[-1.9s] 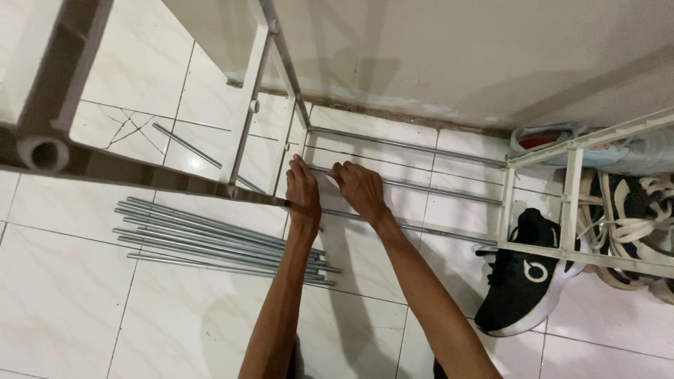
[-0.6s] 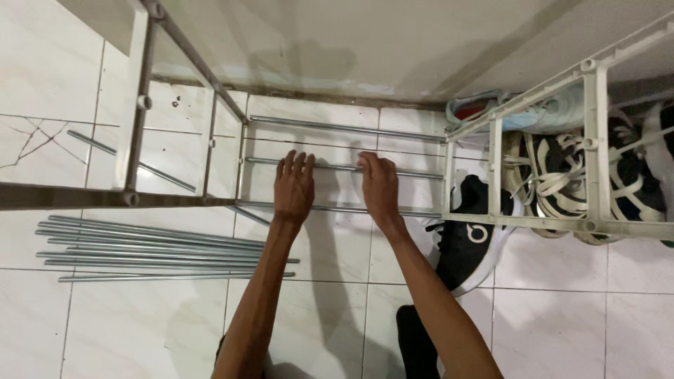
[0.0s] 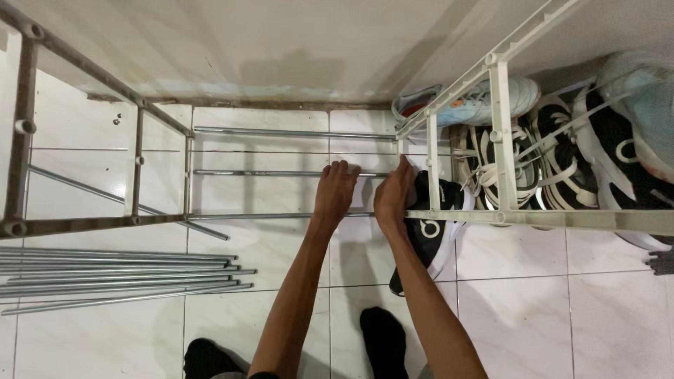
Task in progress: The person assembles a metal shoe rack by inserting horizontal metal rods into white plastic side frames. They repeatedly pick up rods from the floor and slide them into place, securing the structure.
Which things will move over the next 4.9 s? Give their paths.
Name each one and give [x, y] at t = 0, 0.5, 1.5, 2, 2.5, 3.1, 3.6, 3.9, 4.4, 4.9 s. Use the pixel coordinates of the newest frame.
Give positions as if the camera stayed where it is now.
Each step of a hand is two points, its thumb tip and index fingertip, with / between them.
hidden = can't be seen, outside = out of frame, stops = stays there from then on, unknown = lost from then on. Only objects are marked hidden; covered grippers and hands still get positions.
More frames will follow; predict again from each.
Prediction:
gray metal rod: [295, 174] [289, 174] [288, 176] [282, 177] [277, 178] [280, 177] [289, 179] stops
left hand: [349, 180]/[355, 168] [358, 178]/[359, 172] [369, 182]/[373, 172] [371, 177]/[370, 176] [377, 174]/[370, 176] [376, 174]/[376, 173] [359, 176]/[358, 175] [359, 177]/[358, 175] [361, 179]/[361, 178] [366, 179]/[366, 172]
right hand: [391, 176]/[402, 154] [409, 245]/[412, 237] [392, 183]/[398, 161] [398, 180]/[407, 173] [392, 182]/[397, 148] [394, 179]/[396, 147] [403, 182]/[408, 160] [382, 245]/[389, 238] [394, 189]/[409, 157] [394, 185]/[408, 151]

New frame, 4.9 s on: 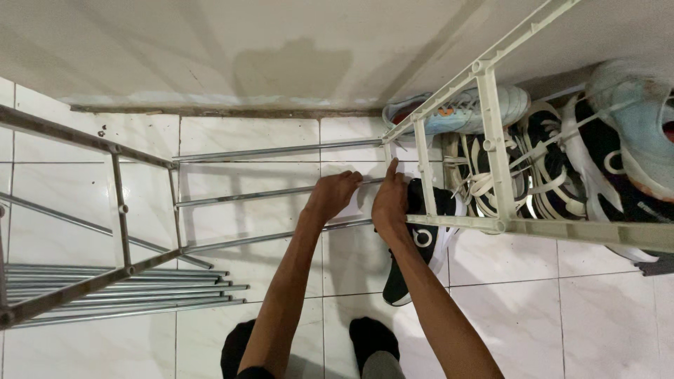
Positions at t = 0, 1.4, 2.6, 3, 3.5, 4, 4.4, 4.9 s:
gray metal rod: [281, 192] [275, 187] [275, 195] [275, 202] [275, 200] [274, 205] [272, 201] [278, 212]
left hand: [358, 187]/[358, 179] [364, 184]/[364, 179] [367, 188]/[365, 186] [367, 184]/[363, 189] [365, 190]/[367, 185] [366, 188]/[368, 186] [369, 192]/[368, 187] [373, 189]/[371, 192]

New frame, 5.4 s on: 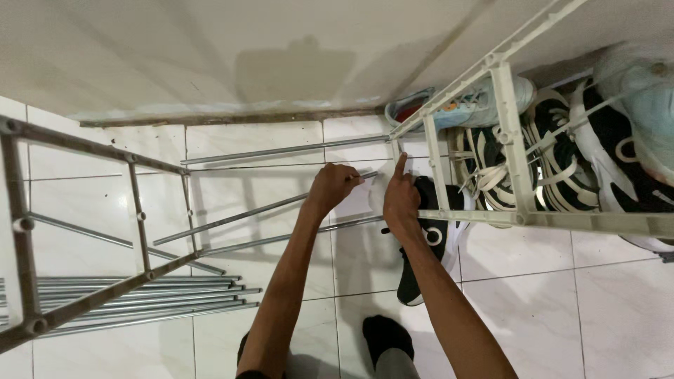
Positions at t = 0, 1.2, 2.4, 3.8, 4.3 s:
gray metal rod: [268, 207] [248, 224] [228, 251] [99, 274] [65, 287]
left hand: [362, 182]/[357, 181] [334, 187]/[333, 186] [289, 235]/[285, 231] [180, 278]/[182, 266] [220, 267]/[222, 253]
right hand: [397, 194]/[409, 155] [338, 195]/[335, 180] [337, 226]/[330, 223] [221, 283]/[207, 276] [252, 244]/[252, 237]

